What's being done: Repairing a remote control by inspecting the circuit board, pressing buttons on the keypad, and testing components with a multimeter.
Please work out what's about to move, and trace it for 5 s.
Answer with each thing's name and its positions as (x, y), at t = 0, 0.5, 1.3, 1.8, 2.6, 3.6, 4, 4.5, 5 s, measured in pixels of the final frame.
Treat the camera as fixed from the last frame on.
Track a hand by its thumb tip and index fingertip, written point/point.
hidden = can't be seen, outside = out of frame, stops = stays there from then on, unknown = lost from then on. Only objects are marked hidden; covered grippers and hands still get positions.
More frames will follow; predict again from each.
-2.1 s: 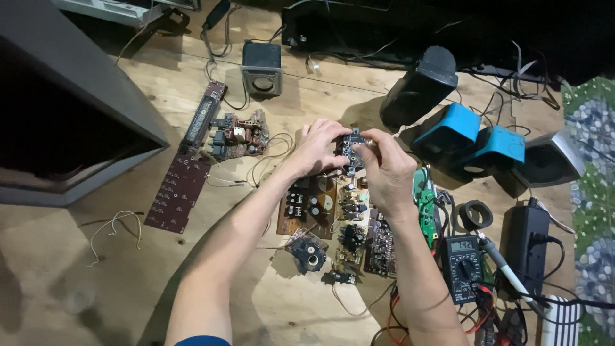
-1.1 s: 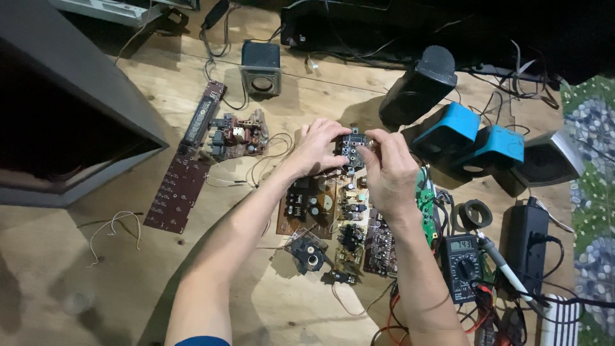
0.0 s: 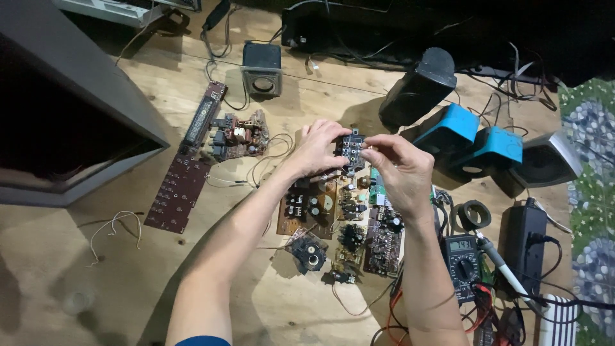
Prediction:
right hand: (360, 151)/(364, 142) (362, 151)/(355, 150) (360, 151)/(355, 147) (357, 147)/(360, 139) (357, 150)/(359, 137) (355, 146)/(368, 137) (362, 148)/(363, 136) (357, 147)/(362, 139) (360, 148)/(363, 133)

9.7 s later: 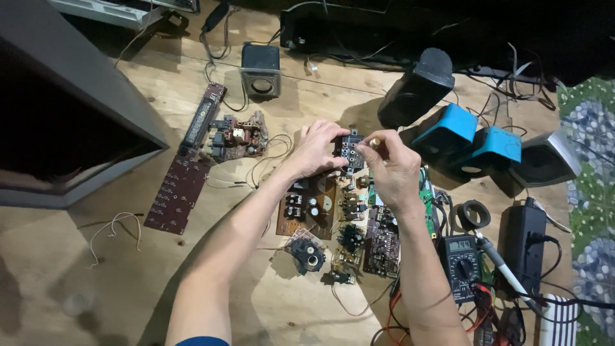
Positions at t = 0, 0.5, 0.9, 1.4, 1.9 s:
right hand: (358, 145)/(365, 142) (370, 153)/(362, 142) (363, 149)/(362, 137) (364, 153)/(358, 144) (359, 147)/(358, 137)

